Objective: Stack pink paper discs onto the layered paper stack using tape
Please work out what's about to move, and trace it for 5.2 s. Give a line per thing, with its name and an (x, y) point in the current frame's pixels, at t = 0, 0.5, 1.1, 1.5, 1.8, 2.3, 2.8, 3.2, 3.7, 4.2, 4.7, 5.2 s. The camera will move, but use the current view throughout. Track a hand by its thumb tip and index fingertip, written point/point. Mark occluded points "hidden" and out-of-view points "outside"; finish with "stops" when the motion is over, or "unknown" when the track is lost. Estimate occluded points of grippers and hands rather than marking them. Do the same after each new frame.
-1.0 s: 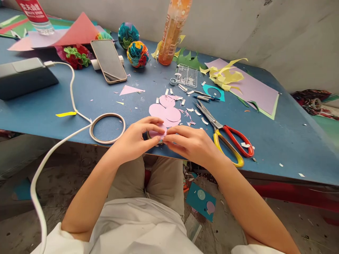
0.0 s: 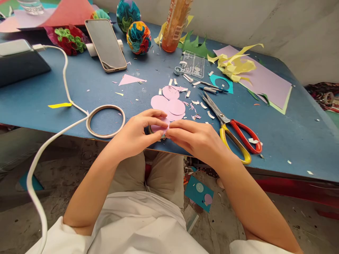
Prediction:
right hand: (171, 135)/(167, 136) (171, 135)/(167, 136) (170, 133)/(169, 135) (169, 131)/(170, 134) (167, 131)/(170, 133) (171, 129)/(170, 133) (169, 128)/(169, 131) (172, 130)/(169, 133) (174, 133)/(168, 134) (178, 135)/(167, 136) (176, 133)/(171, 136) (174, 134)/(168, 137)

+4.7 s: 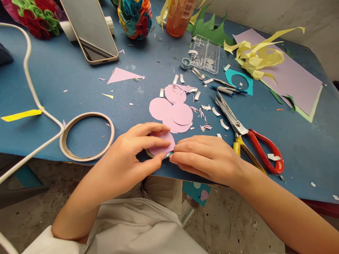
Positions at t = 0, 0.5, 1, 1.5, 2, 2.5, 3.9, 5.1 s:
thin tape roll: (87, 137) (87, 137) (87, 137) (87, 137) (87, 137) (87, 137) (88, 129) (85, 110)
left hand: (163, 154)/(174, 144) (164, 152)/(174, 144) (165, 154)/(172, 147) (163, 160)/(173, 157) (167, 155)/(159, 157) (176, 153)/(170, 150) (103, 140)/(101, 144) (78, 125)/(107, 127)
right hand: (178, 156)/(172, 160) (175, 158)/(168, 159) (174, 159)/(173, 157) (184, 146)/(179, 147) (194, 142)/(190, 143) (198, 145)/(194, 148) (169, 136)/(171, 136) (105, 29)/(114, 40)

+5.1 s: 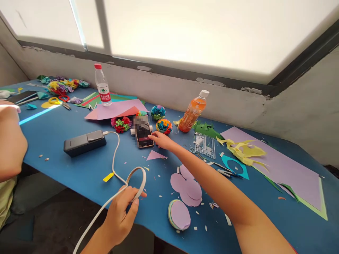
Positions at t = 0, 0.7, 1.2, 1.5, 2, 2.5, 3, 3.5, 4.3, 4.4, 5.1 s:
thin tape roll: (136, 183) (132, 185) (127, 187) (123, 200) (130, 192) (147, 195) (152, 195) (153, 194) (152, 197) (152, 197) (149, 193)
scissors with red and yellow handles: (242, 215) (242, 215) (242, 215) (241, 216) (241, 215) (246, 216) (236, 227) (198, 229) (190, 224) (191, 224) (198, 224)
left hand: (137, 196)/(146, 197) (126, 200)/(132, 208) (121, 204)/(127, 206) (125, 218)/(136, 198) (139, 207)/(142, 195) (149, 210)/(151, 201) (150, 208)/(154, 199) (151, 210)/(153, 209) (151, 208)/(152, 211) (151, 208)/(152, 211) (151, 205)/(155, 201)
right hand: (148, 136)/(150, 136) (212, 229)/(205, 213) (245, 246)/(242, 233) (254, 239)/(253, 228) (249, 236)/(255, 231) (249, 240)/(258, 224) (224, 250)/(247, 229) (195, 250)/(208, 224) (189, 245)/(200, 219) (189, 245)/(200, 220) (197, 246)/(211, 224)

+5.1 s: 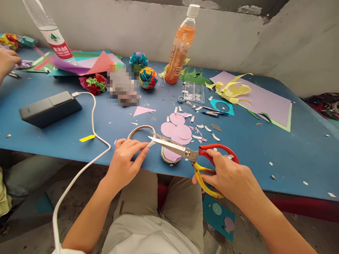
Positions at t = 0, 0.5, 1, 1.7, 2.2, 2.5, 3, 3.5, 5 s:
scissors with red and yellow handles: (192, 155) (198, 166) (202, 169) (232, 152) stops
left hand: (146, 148)/(149, 146) (162, 153)/(168, 147) (165, 154)/(171, 157) (177, 173)/(180, 165) (180, 188)/(187, 172) (179, 186)/(189, 173) (175, 170)/(174, 142) (172, 162)/(174, 156) (172, 161)/(174, 157)
right hand: (192, 168)/(204, 151) (201, 177)/(216, 160) (209, 182)/(222, 166) (222, 168)/(222, 161) (193, 173)/(190, 172) (193, 174)/(191, 174) (189, 162)/(186, 165) (179, 158)/(177, 162) (181, 158)/(183, 158)

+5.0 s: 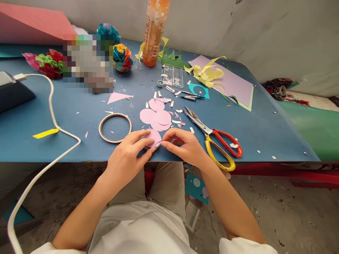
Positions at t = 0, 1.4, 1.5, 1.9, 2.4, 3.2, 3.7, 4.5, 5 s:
left hand: (152, 146)/(154, 141) (151, 146)/(154, 141) (151, 146)/(153, 141) (151, 146)/(153, 141) (152, 146)/(154, 140) (151, 147)/(154, 139) (157, 149)/(157, 144) (161, 142)/(157, 143) (161, 143)/(155, 148)
right hand: (161, 142)/(163, 142) (163, 146)/(157, 147) (162, 147)/(157, 147) (162, 148)/(159, 148) (161, 147)/(159, 148) (167, 140)/(165, 142) (173, 134)/(169, 134) (197, 150)/(189, 150) unknown

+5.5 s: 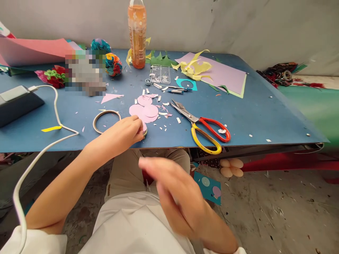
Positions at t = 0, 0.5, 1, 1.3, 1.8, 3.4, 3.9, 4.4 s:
thin tape roll: (107, 123) (107, 123) (107, 123) (107, 123) (107, 123) (101, 119) (104, 127) (110, 126)
scissors with red and yellow handles: (194, 120) (194, 120) (194, 120) (194, 120) (194, 120) (195, 117) (204, 108) (197, 118)
layered paper disc stack with pink top: (140, 131) (139, 127) (138, 127) (138, 127) (139, 127) (131, 126) stops
left hand: (142, 131)/(138, 135) (141, 132)/(140, 134) (140, 132)/(140, 134) (141, 131)/(141, 134) (139, 132)/(142, 134) (100, 128)/(111, 123) (96, 130)/(99, 117) (106, 134)/(104, 122)
right hand: (159, 170)/(140, 152) (155, 140)/(143, 133) (155, 139)/(142, 133) (154, 140)/(142, 132) (153, 142)/(142, 131) (201, 127)/(208, 127) (203, 124)/(212, 122) (187, 139)/(189, 119)

